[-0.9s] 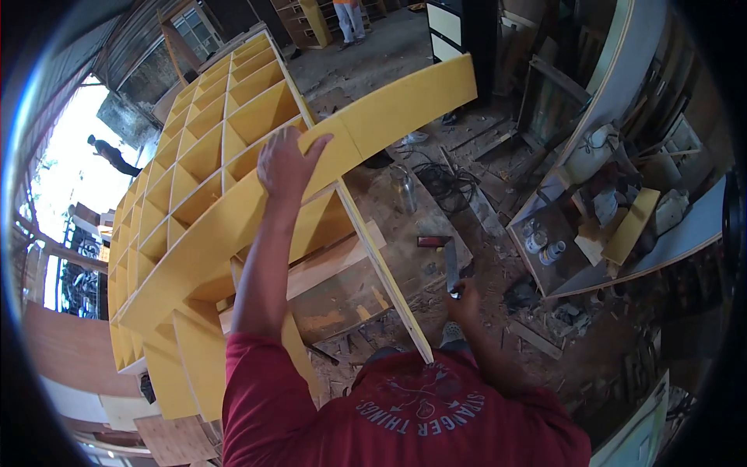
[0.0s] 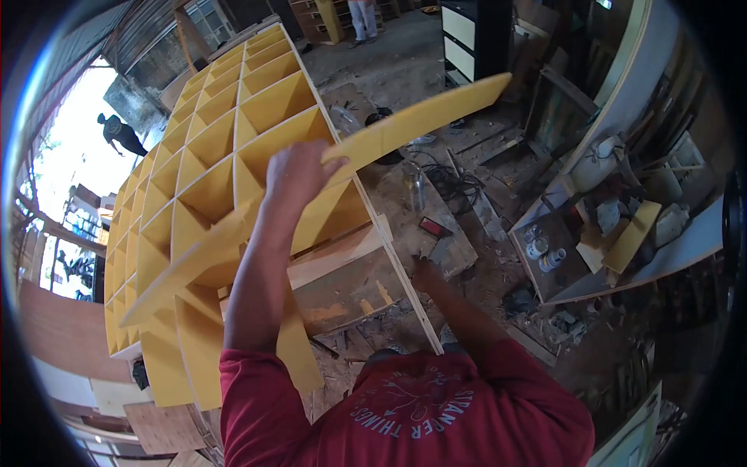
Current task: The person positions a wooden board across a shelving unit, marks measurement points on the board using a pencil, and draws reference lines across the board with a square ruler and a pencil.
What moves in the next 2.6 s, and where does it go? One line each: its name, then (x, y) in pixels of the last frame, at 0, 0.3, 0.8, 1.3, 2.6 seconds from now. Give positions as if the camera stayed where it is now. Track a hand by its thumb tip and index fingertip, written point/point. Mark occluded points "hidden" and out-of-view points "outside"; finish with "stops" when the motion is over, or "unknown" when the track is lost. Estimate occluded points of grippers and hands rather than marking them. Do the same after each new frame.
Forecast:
long yellow wooden board: (321, 163) (312, 155) (355, 117) (405, 81) (388, 83)
left hand: (346, 164)/(322, 156) (331, 138)/(299, 134) (373, 96)/(325, 106) (436, 45)/(387, 58) (375, 58)/(371, 69)
right hand: (417, 275)/(416, 257) (449, 318)/(452, 306) (522, 372)/(527, 372) (546, 270)/(544, 269) (413, 59)/(409, 69)

